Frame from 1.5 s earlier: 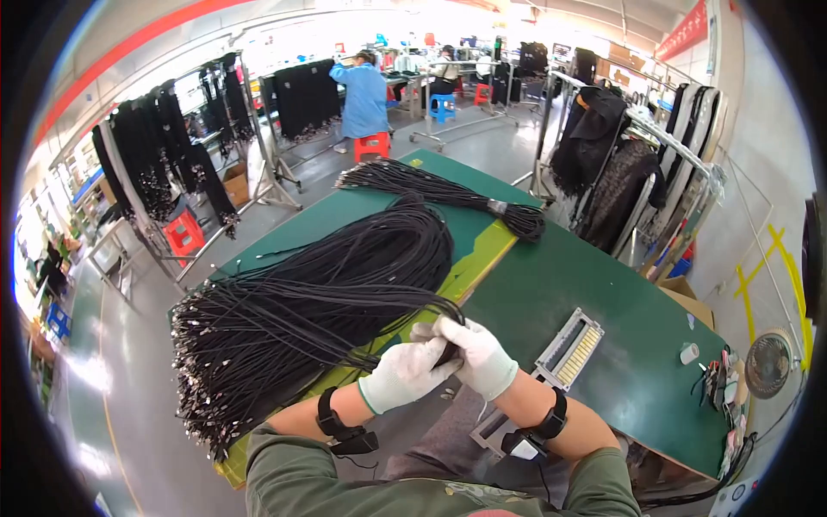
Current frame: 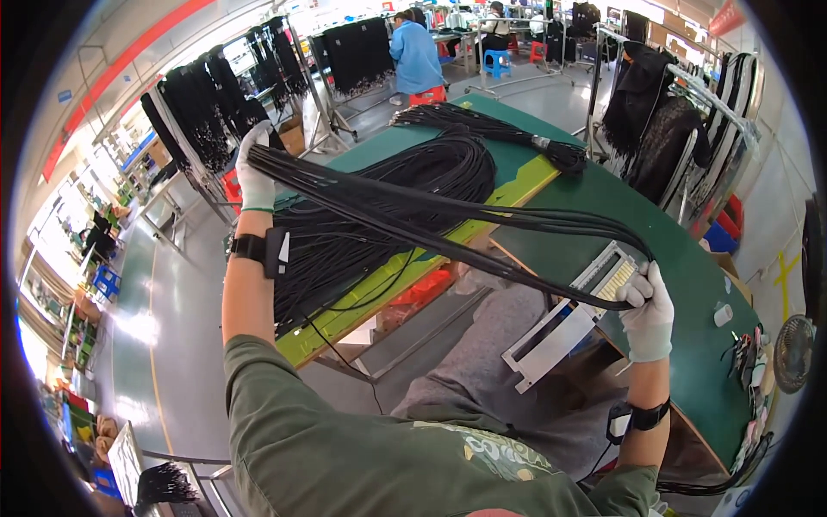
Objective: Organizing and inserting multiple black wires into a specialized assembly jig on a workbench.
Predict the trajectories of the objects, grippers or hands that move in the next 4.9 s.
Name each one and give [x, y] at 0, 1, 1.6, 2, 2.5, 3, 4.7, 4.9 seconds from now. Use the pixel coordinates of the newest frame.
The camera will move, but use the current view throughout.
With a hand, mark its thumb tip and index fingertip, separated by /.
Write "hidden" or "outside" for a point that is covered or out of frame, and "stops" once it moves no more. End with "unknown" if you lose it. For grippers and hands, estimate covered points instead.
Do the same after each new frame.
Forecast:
small looped bundle of black cables: [446, 220] [676, 359] [665, 367] [676, 352] [679, 349] stops
left hand: [274, 143]/[269, 128] [616, 305]/[634, 286] [582, 322]/[590, 270] [590, 332]/[599, 277] [593, 329]/[595, 291] [588, 295]/[584, 291] [594, 314]/[595, 304] [594, 308]/[590, 300]
right hand: [661, 262]/[647, 265] [723, 370]/[736, 367] [613, 328]/[623, 310] [623, 323]/[629, 312] [619, 315]/[621, 314] [597, 313]/[600, 309] [618, 320]/[623, 314] [601, 320]/[607, 313]

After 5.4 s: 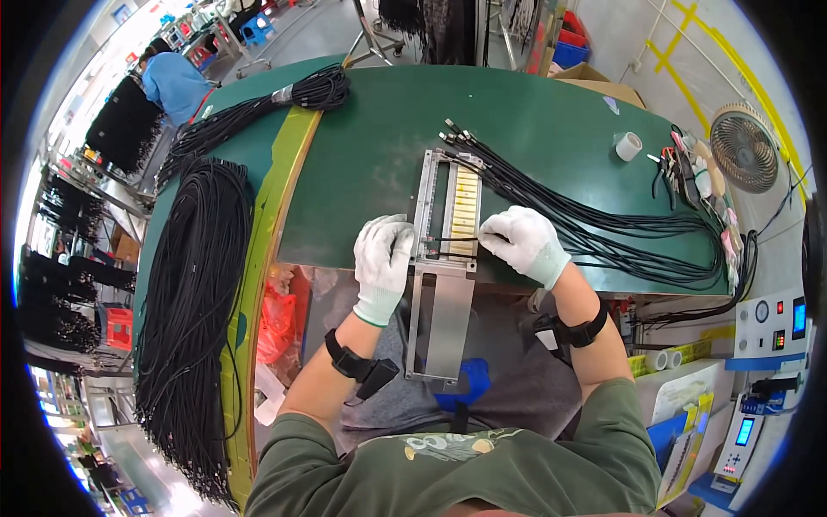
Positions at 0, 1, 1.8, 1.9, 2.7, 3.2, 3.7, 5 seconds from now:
left hand: [406, 237]/[406, 232] [457, 265]/[460, 241] [420, 235]/[417, 235] [413, 230]/[410, 230] [418, 231]/[419, 222] [459, 257]/[460, 240] [445, 239]/[442, 229] [424, 223]/[429, 210]
right hand: [484, 243]/[485, 238] [503, 195]/[511, 190] [466, 243]/[470, 233] [485, 235]/[487, 228] [497, 239]/[499, 235] [498, 197]/[503, 190] [492, 192]/[494, 186] [485, 230]/[478, 224]

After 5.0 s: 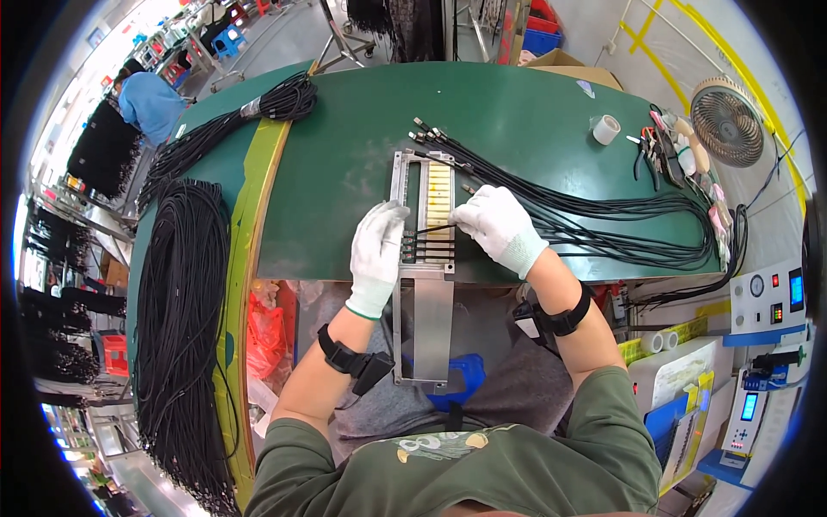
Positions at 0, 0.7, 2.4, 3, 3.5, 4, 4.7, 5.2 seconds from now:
small looped bundle of black cables: [571, 220] [571, 219] [692, 274] stops
left hand: [400, 225]/[404, 212] [417, 232]/[417, 217] [484, 161]/[484, 127] [508, 177]/[516, 136] [511, 188]/[528, 142] [520, 207]/[542, 159] [465, 234]/[491, 183] [385, 246]/[399, 192]
right hand: [463, 227]/[456, 222] [457, 229]/[448, 225] [546, 358]/[545, 340] unknown

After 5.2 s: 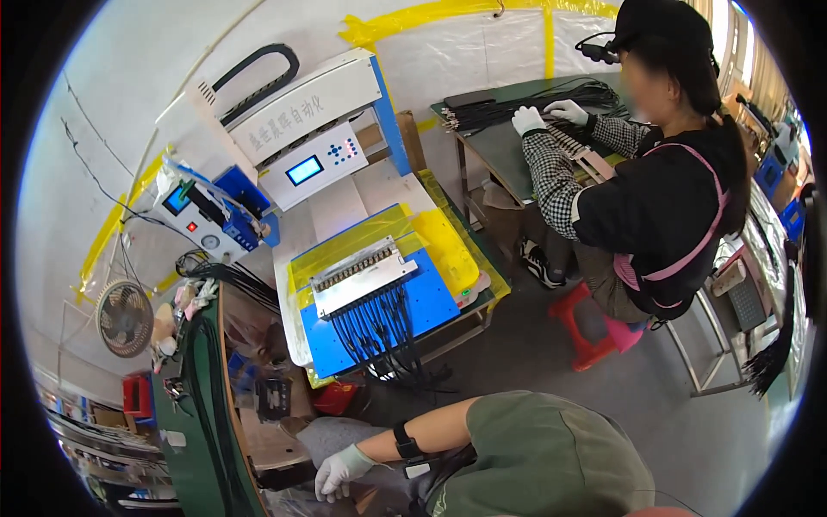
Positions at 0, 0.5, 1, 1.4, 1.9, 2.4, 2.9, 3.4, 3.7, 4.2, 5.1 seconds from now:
small looped bundle of black cables: [211, 416] [211, 416] [211, 416] [211, 416] [211, 416] [242, 436] [234, 471] stops
right hand: [323, 494]/[318, 498] [333, 492]/[329, 497] [333, 494]/[329, 499] [333, 495]/[329, 500] [257, 511]/[261, 514] [251, 514]/[247, 510] outside outside outside outside outside

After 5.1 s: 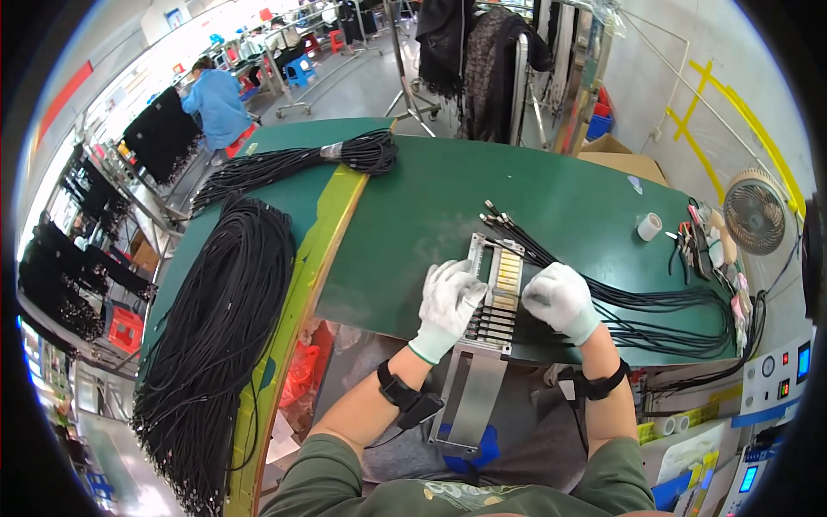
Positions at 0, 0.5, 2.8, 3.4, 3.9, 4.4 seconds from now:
small looped bundle of black cables: [614, 310] [606, 310] [705, 376] stops
left hand: [487, 295]/[479, 286] [499, 306]/[486, 302] unknown
right hand: [529, 298]/[533, 292] [501, 322]/[504, 307] [565, 414]/[567, 415] [567, 417]/[570, 418] [567, 416]/[570, 419] [566, 423]/[568, 426]

